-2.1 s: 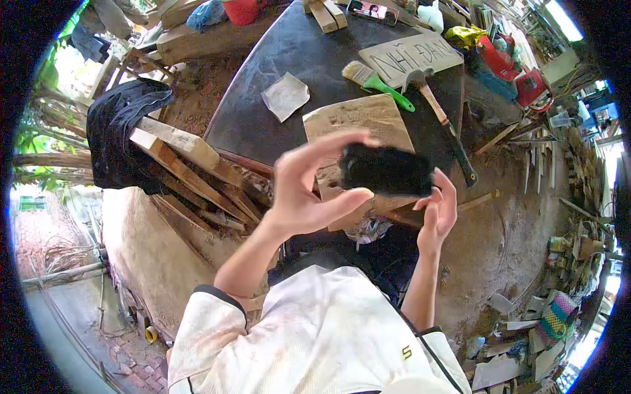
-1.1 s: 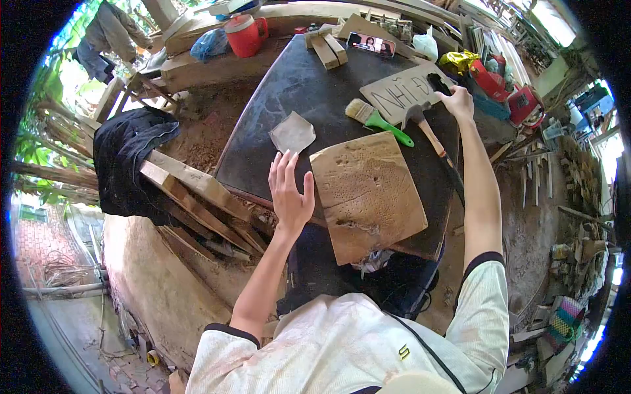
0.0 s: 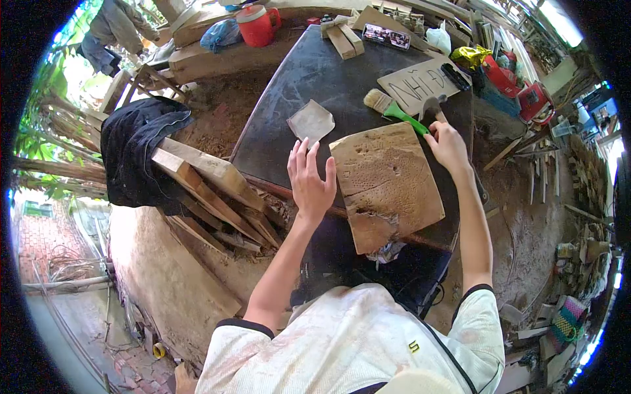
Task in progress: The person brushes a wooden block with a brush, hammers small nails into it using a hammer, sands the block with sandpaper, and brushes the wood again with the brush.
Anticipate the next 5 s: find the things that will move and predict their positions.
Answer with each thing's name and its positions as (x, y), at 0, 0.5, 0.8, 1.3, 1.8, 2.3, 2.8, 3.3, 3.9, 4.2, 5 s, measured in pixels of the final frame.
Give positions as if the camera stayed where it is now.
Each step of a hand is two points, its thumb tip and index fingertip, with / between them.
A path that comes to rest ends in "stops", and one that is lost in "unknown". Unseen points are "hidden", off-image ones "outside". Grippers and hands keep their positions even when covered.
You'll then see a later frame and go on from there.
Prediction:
green-handled paintbrush: (395, 111) (397, 95) (385, 77) (414, 129) (430, 164) (415, 206) (442, 220) (446, 230) (379, 158) (401, 236) (421, 227)
left hand: (331, 159)/(315, 143) (329, 160)/(318, 146) (328, 160)/(317, 147) (329, 160)/(320, 146) (330, 160)/(322, 147) (330, 160)/(323, 146) (331, 162)/(323, 147) (342, 167)/(329, 147) (326, 160)/(325, 148) (336, 160)/(327, 146) (342, 163)/(327, 146)
right hand: (426, 136)/(433, 131) (422, 97)/(429, 94) (393, 60)/(397, 56) (406, 126)/(406, 128) (417, 162)/(419, 156) (402, 207)/(410, 200) (422, 213)/(423, 209) (435, 225)/(437, 222) (374, 171)/(370, 160) (391, 239)/(382, 229) (405, 235)/(407, 226)

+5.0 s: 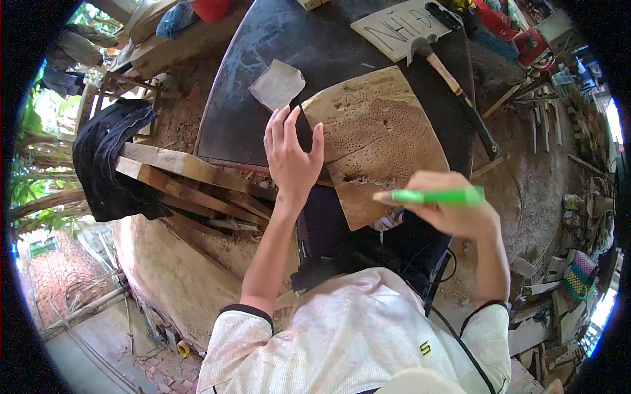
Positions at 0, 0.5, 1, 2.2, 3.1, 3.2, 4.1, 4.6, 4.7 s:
green-handled paintbrush: (426, 197) (348, 112) (363, 81) (430, 148) (460, 179) (437, 202) (454, 136) (380, 180) (360, 178)
left hand: (319, 126)/(297, 108) (319, 127)/(295, 109) (317, 127)/(291, 105) (317, 127)/(293, 106) (317, 127)/(294, 106) (317, 127)/(293, 107) (318, 127)/(293, 107) (318, 132)/(306, 118) (347, 171)/(338, 169)
right hand: (407, 206)/(408, 195) (341, 118)/(336, 98) (351, 97)/(345, 77) (401, 152)/(398, 136) (446, 165)/(444, 144) (415, 195)/(408, 173) (433, 145)/(415, 140) (390, 168)/(386, 148) (385, 168)/(376, 149)

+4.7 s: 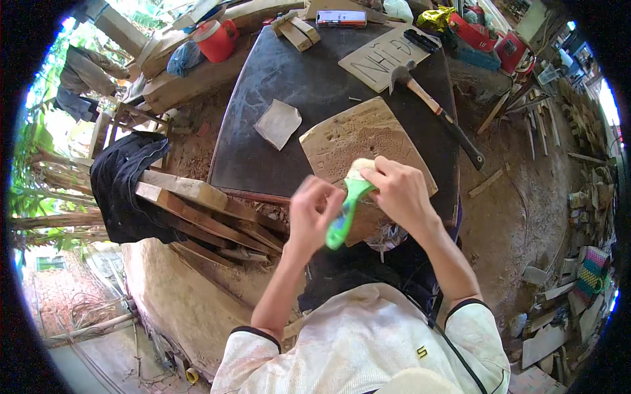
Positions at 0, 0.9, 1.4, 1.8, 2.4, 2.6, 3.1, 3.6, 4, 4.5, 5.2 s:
green-handled paintbrush: (351, 198) (258, 167) (256, 162) stops
claw hammer: (434, 105) (440, 119) (458, 171) (455, 172) (455, 172) (454, 173) (454, 173) (450, 173) (449, 173) (451, 171) (445, 192)
small metal nail: (355, 98) (355, 98) (355, 98) (355, 98) (360, 99) (363, 101) (372, 108) (378, 159) (389, 159) (392, 162) (388, 165)
left hand: (338, 193)/(331, 192) (261, 174)/(262, 184) (324, 116)/(314, 123) (352, 94)/(334, 97) (358, 97)/(336, 97) (357, 96)/(337, 95) (372, 109)/(366, 113) (374, 164)/(374, 156) (381, 164)/(385, 157) (387, 168)/(389, 156) (386, 167)/(386, 141)
right hand: (372, 188)/(363, 171) (437, 121)/(439, 123) (465, 176)/(441, 173) (460, 175)/(437, 171) (458, 175)/(437, 170) (458, 175)/(438, 171) (457, 176)/(436, 172) (456, 175)/(435, 171) (455, 177)/(434, 173) (456, 178)/(435, 176) (440, 196)/(427, 190)

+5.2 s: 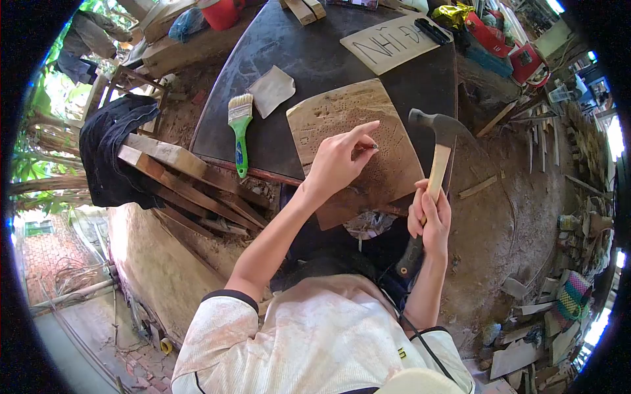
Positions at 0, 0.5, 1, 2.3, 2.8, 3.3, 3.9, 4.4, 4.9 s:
claw hammer: (434, 187) (422, 203) (408, 202) (403, 202) (414, 210) (409, 213) (411, 221) (396, 207) (413, 221)
left hand: (374, 152)/(377, 124) (374, 151)/(375, 116) (372, 153)/(365, 106) (376, 177)/(350, 119) (377, 177)/(351, 119) unknown
right hand: (428, 191)/(415, 182) (427, 205)/(404, 194) (408, 212)/(397, 193) (408, 205)/(395, 189) (410, 221)/(400, 196) (406, 221)/(395, 198) (402, 236)/(394, 204) (393, 217)/(384, 199) (406, 231)/(395, 203)

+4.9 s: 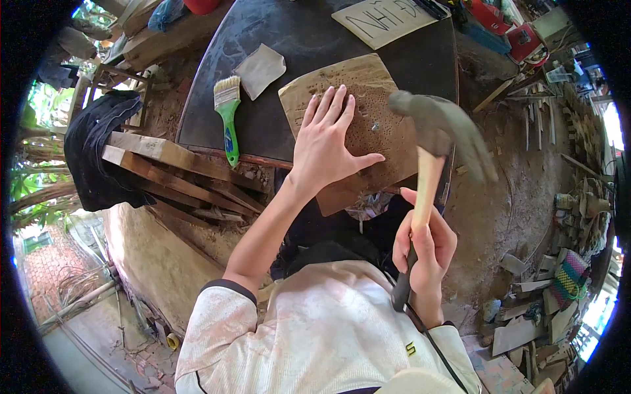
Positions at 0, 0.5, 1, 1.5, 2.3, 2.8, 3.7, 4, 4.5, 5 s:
claw hammer: (423, 207) (399, 189) (415, 181) (416, 146) (426, 156) (423, 157) (404, 180) stops
left hand: (380, 158)/(350, 96) (381, 156)/(350, 96) (379, 154)/(353, 99) (378, 131)/(372, 122) (377, 128)/(371, 125) stops
right hand: (417, 218)/(403, 187) (396, 199)/(385, 179) (415, 191)/(397, 169) (414, 149)/(405, 132) (424, 159)/(417, 141) (421, 157)/(414, 140) (405, 190)/(390, 171) stops

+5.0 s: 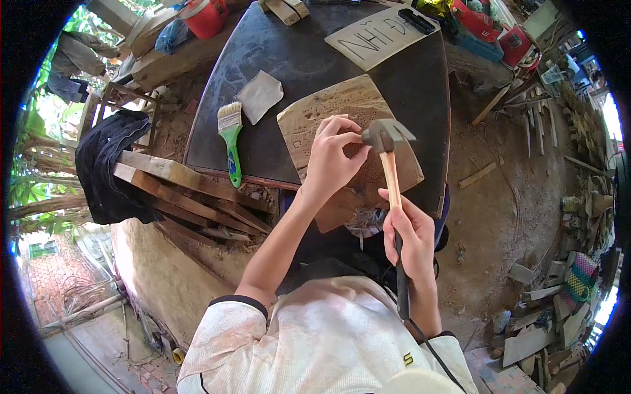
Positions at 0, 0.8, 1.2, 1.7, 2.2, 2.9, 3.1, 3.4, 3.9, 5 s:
claw hammer: (394, 199) (409, 209) (403, 214) (405, 202) (410, 206) (398, 196) (423, 180) (419, 155) (415, 151) (414, 149)
small metal nail: (366, 145) (368, 141) (368, 141) (368, 141) (368, 141) (368, 141) (368, 141) (369, 139) (371, 141) (349, 153)
left hand: (365, 148)/(362, 141) (382, 166)/(351, 117) (383, 167)/(351, 115) (385, 165)/(350, 114) (381, 163)/(350, 113) (384, 165)/(349, 114) (381, 155)/(357, 117) (367, 146)/(363, 138) (368, 145)/(364, 139) (349, 156)/(344, 149)
right hand: (394, 208)/(381, 191) (406, 218)/(391, 194) (396, 222)/(384, 197) (404, 213)/(389, 194) (405, 217)/(391, 194) (397, 204)/(385, 190) (420, 190)/(407, 166) (416, 156)/(412, 139) (409, 152)/(407, 139) (408, 151)/(404, 139)

